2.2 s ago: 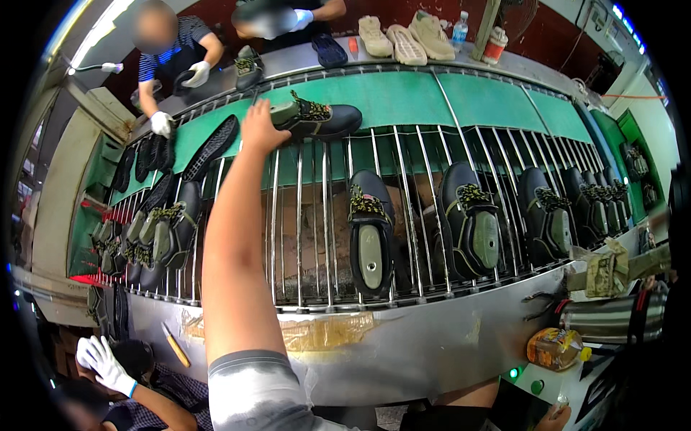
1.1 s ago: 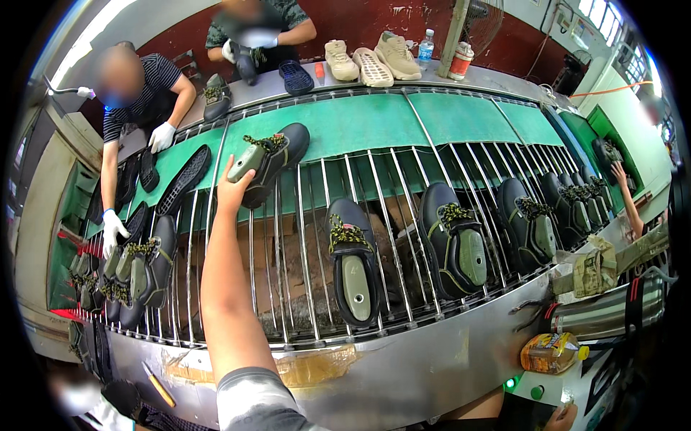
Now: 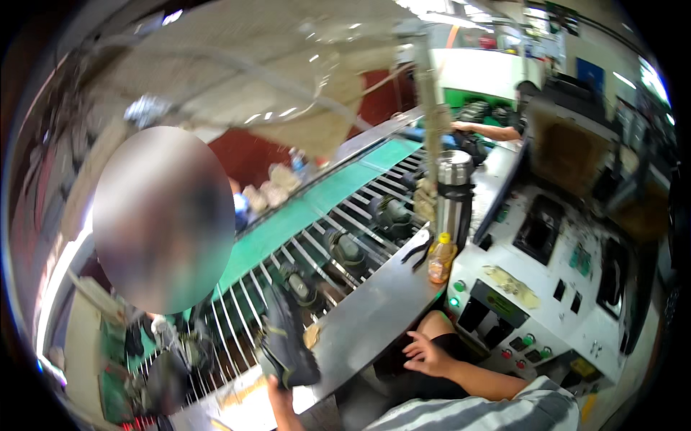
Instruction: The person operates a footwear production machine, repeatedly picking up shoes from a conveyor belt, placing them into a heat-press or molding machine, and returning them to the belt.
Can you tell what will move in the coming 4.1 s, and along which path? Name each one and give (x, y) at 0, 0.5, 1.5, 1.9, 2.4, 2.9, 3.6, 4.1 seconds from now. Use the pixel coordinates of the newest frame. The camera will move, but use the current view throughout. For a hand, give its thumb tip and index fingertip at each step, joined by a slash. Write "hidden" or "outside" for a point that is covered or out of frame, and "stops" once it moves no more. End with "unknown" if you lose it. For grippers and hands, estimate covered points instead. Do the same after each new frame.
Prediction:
black safety shoe with yellow-flecked laces: (286, 339) (505, 308) (615, 266) (618, 268) (616, 272) hidden hidden hidden
left hand: (272, 377)/(275, 365) (468, 352)/(473, 340) (481, 362)/(477, 363) (483, 370)/(481, 368) (531, 357)/(530, 358) (363, 308)/(361, 312) (324, 333)/(325, 339) (324, 333)/(325, 339)
right hand: (405, 365)/(409, 336) (506, 353)/(531, 314) (612, 270)/(627, 258) (614, 291)/(624, 285) (590, 397)/(583, 400) (498, 399)/(501, 401) (489, 365)/(493, 367) (492, 366)/(496, 369)

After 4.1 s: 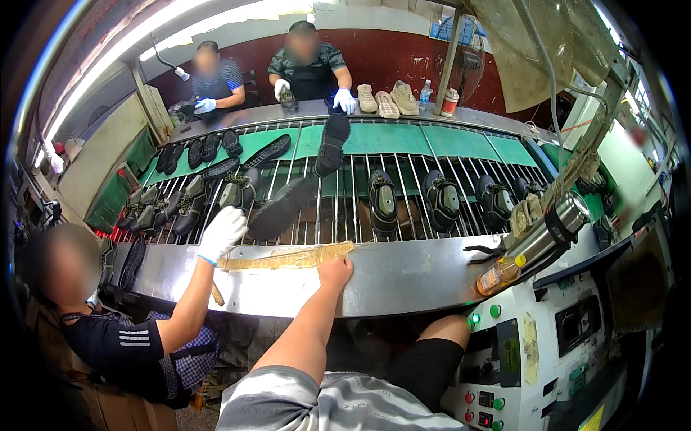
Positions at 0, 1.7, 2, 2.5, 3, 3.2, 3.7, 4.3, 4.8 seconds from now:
black safety shoe with yellow-flecked laces: (331, 145) (341, 187) (350, 259) (548, 327) (603, 319) (586, 321) (597, 316) (595, 326) hidden
left hand: (346, 259)/(342, 264) (326, 191)/(325, 181) (308, 283)/(332, 268) (445, 325)/(448, 319) (413, 297)/(409, 300) (410, 300)/(407, 304) (415, 292)/(412, 297) (473, 297)/(474, 298) (418, 289)/(420, 291)
right hand: (443, 401)/(443, 406) (446, 349)/(446, 350) (426, 339)/(428, 329) (544, 344)/(537, 318) (606, 310)/(621, 327) (595, 306)/(611, 321) (579, 317)/(590, 323) outside (526, 410)/(533, 408)

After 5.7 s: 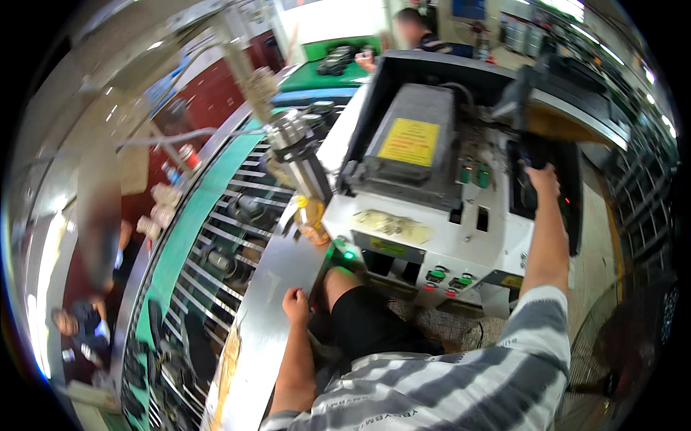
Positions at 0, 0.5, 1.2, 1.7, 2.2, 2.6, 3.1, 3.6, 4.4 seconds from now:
black safety shoe with yellow-flecked laces: (537, 164) (569, 213) (255, 287) (206, 293) (214, 289) stops
black safety shoe with yellow-flecked laces: (198, 345) (198, 345) (198, 345) (198, 345) (198, 345) (197, 332) (204, 350) (310, 362) (544, 167)
left hand: (300, 290)/(303, 288) (314, 280)/(316, 278) (252, 324)/(259, 300) (221, 297)/(204, 297) (218, 329)/(198, 323) (218, 338)/(198, 326) (224, 363)/(198, 344) (320, 376)/(317, 351) (307, 287)/(304, 291)
right hand: (528, 170)/(551, 164) (540, 213)/(564, 220) (349, 268)/(348, 261) (366, 319)/(368, 319) (369, 315)/(371, 314) (366, 315)/(368, 315) (320, 327)/(308, 319) (348, 364)/(310, 324) (543, 161)/(566, 147)

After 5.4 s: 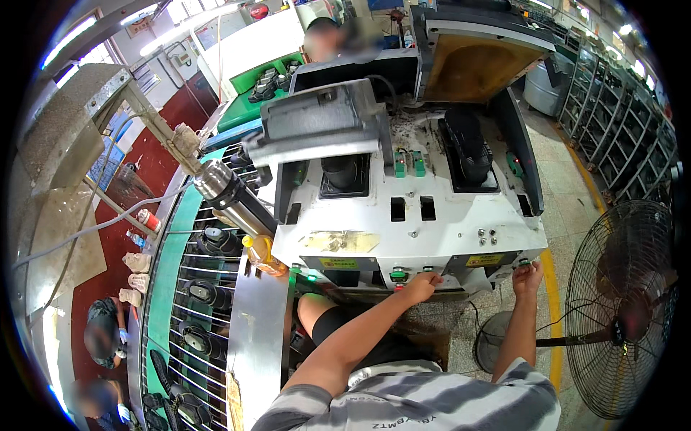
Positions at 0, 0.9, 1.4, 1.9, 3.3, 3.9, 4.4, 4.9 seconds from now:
black safety shoe with yellow-flecked laces: (341, 169) (346, 134) (359, 155) (234, 317) (249, 378) stops
black safety shoe with yellow-flecked laces: hidden hidden hidden outside (206, 362) (175, 366) (210, 360) (325, 241)
left hand: (439, 283)/(439, 283) (276, 335)/(278, 340) (281, 332)/(275, 334) (238, 361)/(241, 334) (224, 372)/(204, 366) (197, 378)/(176, 381) (232, 365)/(242, 341) (282, 320)/(290, 325)
right hand: (533, 263)/(530, 269) (336, 145)/(361, 123) (346, 181)/(374, 158) (261, 327)/(255, 311) (315, 329)/(320, 328) (315, 327)/(318, 326) (288, 318)/(274, 309) (369, 210)/(355, 201)

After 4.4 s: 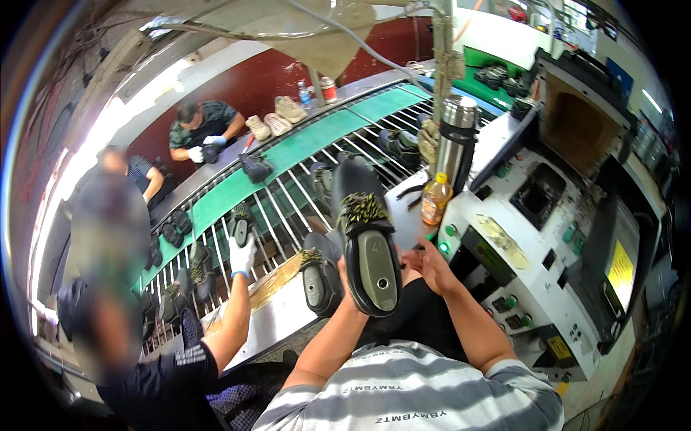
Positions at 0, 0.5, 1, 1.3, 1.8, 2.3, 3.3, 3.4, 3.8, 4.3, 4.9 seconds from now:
black safety shoe with yellow-flecked laces: (321, 274) (321, 274) (321, 274) (321, 274) (321, 274) (321, 274) (350, 251) (349, 252) (347, 250) (329, 238) (290, 211)
black safety shoe with yellow-flecked laces: (365, 235) (530, 233) (555, 178) (543, 192) (543, 183) hidden hidden hidden hidden hidden hidden
black safety shoe with yellow-flecked laces: hidden hidden hidden hidden (280, 204) (280, 204) (280, 204) (280, 204) (285, 203) (263, 254) (265, 270)
left hand: (350, 253)/(378, 243) (400, 256)/(400, 265) (374, 262)/(375, 270) (373, 265)/(374, 271) (432, 239)/(435, 238) (383, 257)/(386, 253) (329, 253)/(326, 244) (313, 241)/(306, 224) (292, 231)/(292, 213) (290, 303)/(274, 278) (275, 285)/(247, 267)
right hand: (426, 259)/(413, 243) (547, 240)/(538, 226) (553, 165)/(578, 169) (542, 174)/(567, 178) (529, 259)/(538, 252) (466, 301)/(467, 298) (355, 292)/(370, 268) (355, 294)/(370, 269) (356, 297)/(366, 269) (349, 276)/(350, 247) (298, 242)/(301, 216)

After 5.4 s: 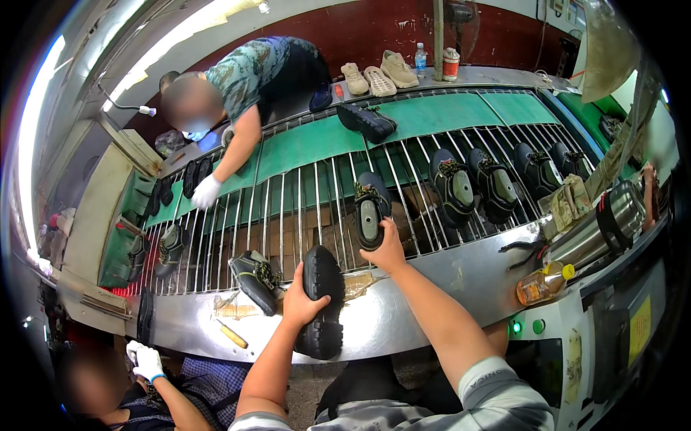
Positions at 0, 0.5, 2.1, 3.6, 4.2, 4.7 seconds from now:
black safety shoe with yellow-flecked laces: (371, 211) (336, 226) stops
black safety shoe with yellow-flecked laces: (320, 302) (354, 322) (461, 332) (502, 406) hidden hidden
left hand: (328, 300)/(299, 264) (358, 308)/(330, 271) (466, 414)/(489, 377) (359, 265)/(350, 255) (451, 299)/(451, 297) (453, 300)/(452, 298)
right hand: (365, 250)/(382, 223) (417, 296)/(427, 275) (554, 417)/(563, 406) outside/(519, 403) unknown

